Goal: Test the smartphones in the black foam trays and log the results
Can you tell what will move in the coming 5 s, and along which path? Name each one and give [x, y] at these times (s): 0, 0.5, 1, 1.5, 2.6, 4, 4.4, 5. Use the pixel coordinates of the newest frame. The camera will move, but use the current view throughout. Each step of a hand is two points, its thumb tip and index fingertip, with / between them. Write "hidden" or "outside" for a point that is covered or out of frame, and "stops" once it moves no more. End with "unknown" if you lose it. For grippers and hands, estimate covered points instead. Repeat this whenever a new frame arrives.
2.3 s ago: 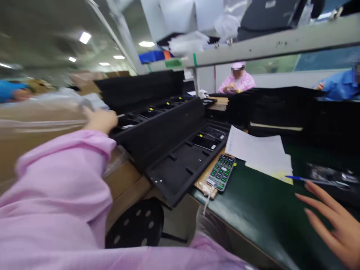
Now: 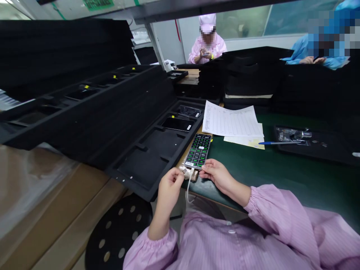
black foam tray with four phones: hidden hidden hidden hidden hidden hidden [304, 177] [282, 194]
left hand: [183, 174]/[182, 179] [196, 186]/[195, 193] [219, 185]/[220, 184] [208, 156]/[192, 138] [204, 146]/[195, 130] unknown
right hand: [197, 165]/[204, 165] [201, 167]/[207, 172] [272, 158]/[269, 158] [337, 140]/[358, 134] [320, 187]/[320, 172] unknown

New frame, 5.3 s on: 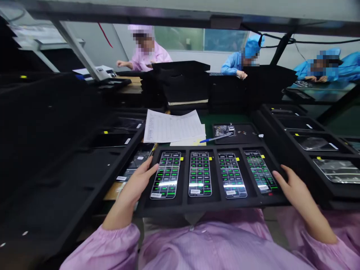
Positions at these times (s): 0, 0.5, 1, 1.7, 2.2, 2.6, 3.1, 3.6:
left hand: [161, 162]/[158, 155] [158, 174]/[150, 161] [157, 167]/[160, 153] [159, 171]/[163, 163] [170, 172]/[177, 161] [164, 170]/[170, 160] [166, 173]/[171, 159] [165, 181]/[170, 165]
right hand: [275, 170]/[281, 164] [275, 172]/[280, 166] [270, 164]/[262, 154] [221, 171]/[210, 163] [212, 168]/[203, 160] [210, 170]/[202, 161] [209, 181]/[199, 171] [209, 192]/[198, 183]

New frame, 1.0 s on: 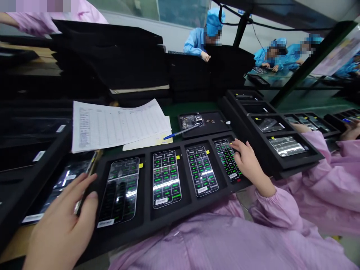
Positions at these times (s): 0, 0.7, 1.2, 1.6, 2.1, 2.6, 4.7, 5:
left hand: [94, 190]/[97, 169] [98, 196]/[108, 180] [123, 189]/[133, 170] [111, 189]/[121, 172] [114, 193]/[121, 172] [114, 204]/[120, 180] unknown
right hand: [237, 153]/[230, 143] [190, 171]/[177, 164] [179, 171]/[166, 163] [177, 172]/[167, 163] [177, 186]/[164, 177] [178, 199]/[164, 192] [243, 164]/[236, 160] [241, 158]/[235, 149]

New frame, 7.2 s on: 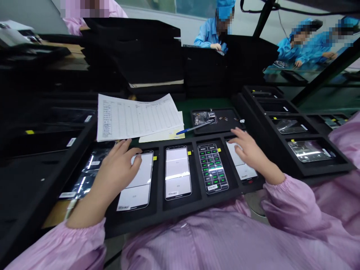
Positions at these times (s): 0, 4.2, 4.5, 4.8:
left hand: [141, 153]/[140, 152] [183, 155]/[176, 151] [148, 202]/[151, 176] [134, 214]/[143, 191]
right hand: [235, 148]/[227, 145] [245, 163]/[247, 144] [248, 175]/[244, 165] [225, 186]/[212, 179]

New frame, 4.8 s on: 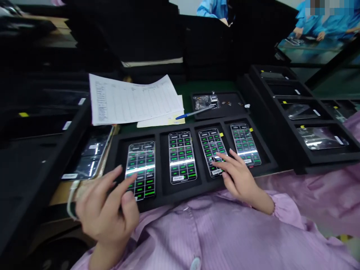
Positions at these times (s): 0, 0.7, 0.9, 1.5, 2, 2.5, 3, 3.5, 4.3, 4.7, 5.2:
smartphone with white label: [141, 170] [141, 170] [141, 170] [141, 170] [140, 170] [127, 173] [158, 156] [150, 153] [153, 156] [156, 155] [162, 158]
small metal USB adapter: hidden hidden hidden hidden [240, 102] [231, 104] [190, 168] [188, 184] [184, 193] [182, 189] [187, 182]
left hand: [132, 196]/[138, 174] [163, 191]/[169, 165] [125, 199]/[124, 175] [114, 207]/[118, 182] [127, 170]/[101, 153] [130, 174]/[120, 152] [150, 156]/[148, 147] [142, 153]/[139, 147] [148, 157]/[144, 156] [150, 157]/[145, 146] [157, 160]/[155, 153]
right hand: [225, 172]/[212, 165] [258, 162]/[248, 157] [252, 164]/[243, 157] [252, 159]/[240, 151] [241, 103]/[237, 101] [229, 102]/[228, 100] [192, 174]/[193, 168] [189, 185]/[193, 188] [188, 196]/[188, 200] [187, 198]/[184, 202] [173, 194]/[196, 181]

